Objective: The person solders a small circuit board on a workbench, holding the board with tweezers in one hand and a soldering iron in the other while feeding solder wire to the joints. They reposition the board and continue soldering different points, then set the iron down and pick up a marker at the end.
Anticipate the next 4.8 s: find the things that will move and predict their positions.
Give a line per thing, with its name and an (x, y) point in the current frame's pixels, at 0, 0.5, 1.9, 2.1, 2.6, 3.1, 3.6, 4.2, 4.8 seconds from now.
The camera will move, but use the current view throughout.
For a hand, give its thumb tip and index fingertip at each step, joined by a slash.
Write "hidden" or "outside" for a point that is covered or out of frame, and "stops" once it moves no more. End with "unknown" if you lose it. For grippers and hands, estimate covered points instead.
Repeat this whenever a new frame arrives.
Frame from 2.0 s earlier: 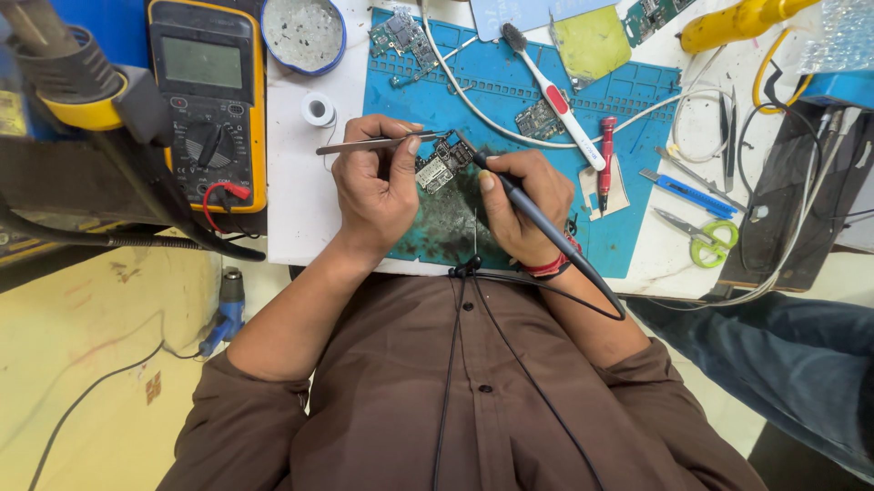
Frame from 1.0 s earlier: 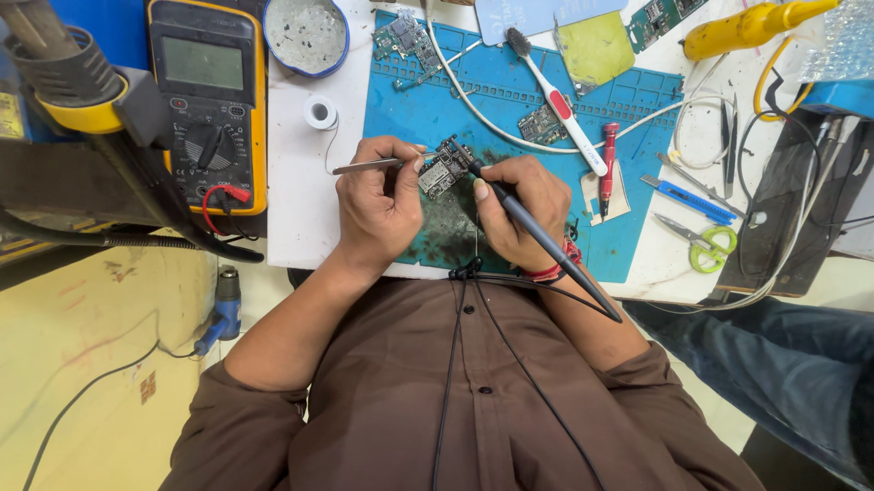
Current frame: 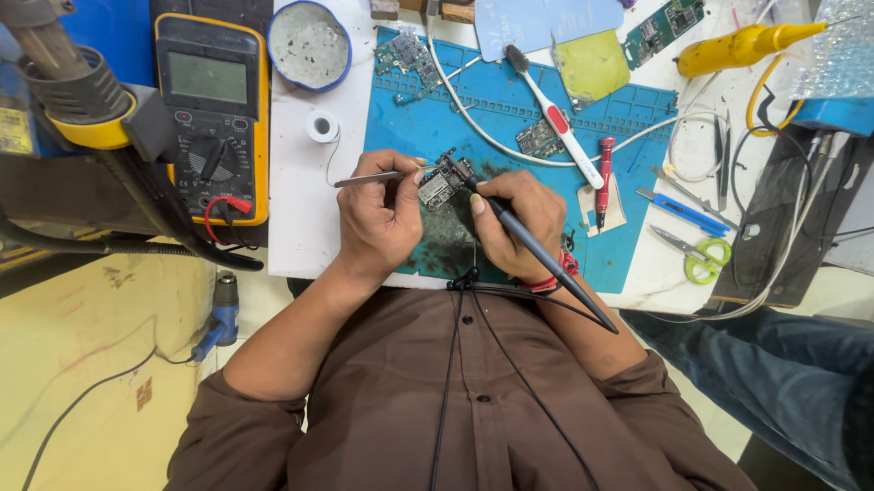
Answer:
dark soldering iron: (526, 237) (526, 241) (529, 237) (529, 236) (529, 240) (530, 239) (532, 236) (491, 237) (540, 228)
right hand: (475, 197)/(486, 190) (476, 197)/(487, 190) (480, 192)/(490, 186) (480, 191)/(491, 185) (479, 197)/(488, 192) (479, 197)/(487, 192) (489, 189)/(491, 169) (456, 202)/(459, 177) (498, 191)/(504, 189)

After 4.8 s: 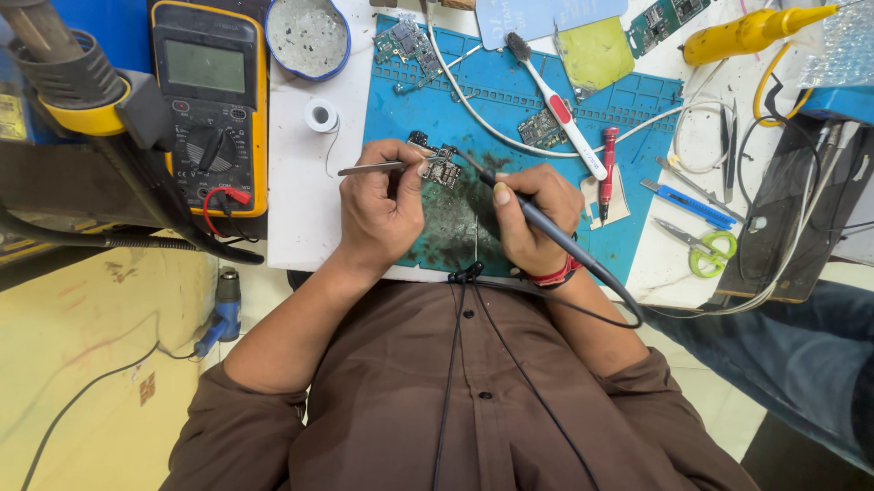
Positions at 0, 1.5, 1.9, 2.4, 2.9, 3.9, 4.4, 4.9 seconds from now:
right hand: (500, 184)/(506, 183) (485, 189)/(491, 187) (487, 187)/(492, 187) (486, 187)/(491, 186) (487, 188)/(492, 188) (486, 189)/(490, 187) (484, 192)/(488, 187) (480, 196)/(486, 193)

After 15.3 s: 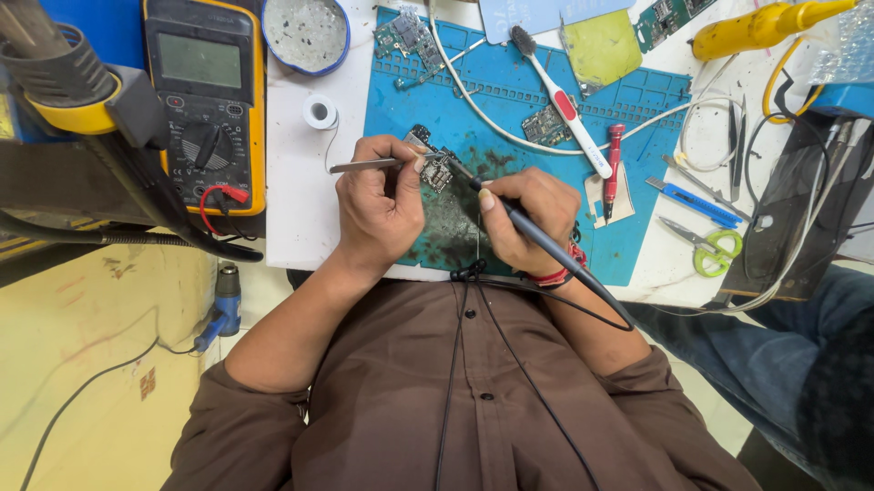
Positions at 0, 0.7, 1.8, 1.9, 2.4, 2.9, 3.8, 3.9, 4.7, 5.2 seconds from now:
dark soldering iron: (533, 230) (510, 237) (542, 236) (543, 235) (541, 232) (541, 232) (547, 223) (529, 215) (545, 185) (542, 213)
metal tweezers: (381, 164) (355, 194) (386, 187) (388, 187) (387, 183) (389, 183) (397, 164) (397, 153) (395, 123) (392, 140)
small black circuit board with silver shield: (432, 162) (423, 165) (445, 161) (447, 161) (446, 156) (447, 155) (449, 148) (448, 140) (443, 113) (443, 127)
left hand: (419, 157)/(406, 151) (395, 183)/(380, 178) (425, 174)/(417, 169) (427, 174)/(419, 169) (427, 168)/(419, 163) (431, 168)/(421, 164) (430, 156)/(420, 151) (428, 147)/(418, 142) (429, 121)/(419, 113) (425, 137)/(415, 132)
right hand: (486, 191)/(492, 188) (473, 192)/(474, 162) (495, 193)/(500, 183) (493, 193)/(499, 185) (495, 190)/(499, 183) (496, 189)/(502, 181) (503, 170)/(508, 156) (490, 158)/(493, 134) (494, 143)/(511, 114) (496, 173)/(502, 170)

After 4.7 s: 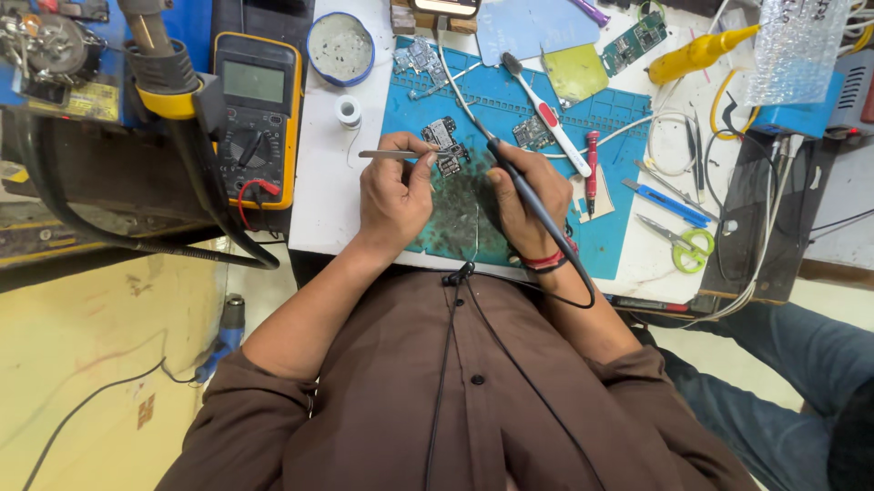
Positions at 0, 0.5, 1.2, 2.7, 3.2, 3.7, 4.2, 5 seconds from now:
dark soldering iron: (537, 206) (536, 232) (527, 239) (525, 240) stops
metal tweezers: (402, 154) (399, 168) (394, 176) stops
small black circuit board with silver shield: (444, 146) (444, 157) stops
left hand: (431, 152)/(423, 146) (428, 166)/(420, 161) (426, 173)/(415, 168) stops
right hand: (490, 169)/(503, 145) (492, 197)/(497, 194) (484, 206)/(487, 200) (482, 205)/(486, 201) (481, 205)/(485, 198) (476, 208)/(479, 197) (478, 207)/(481, 199) (484, 212)/(487, 205)

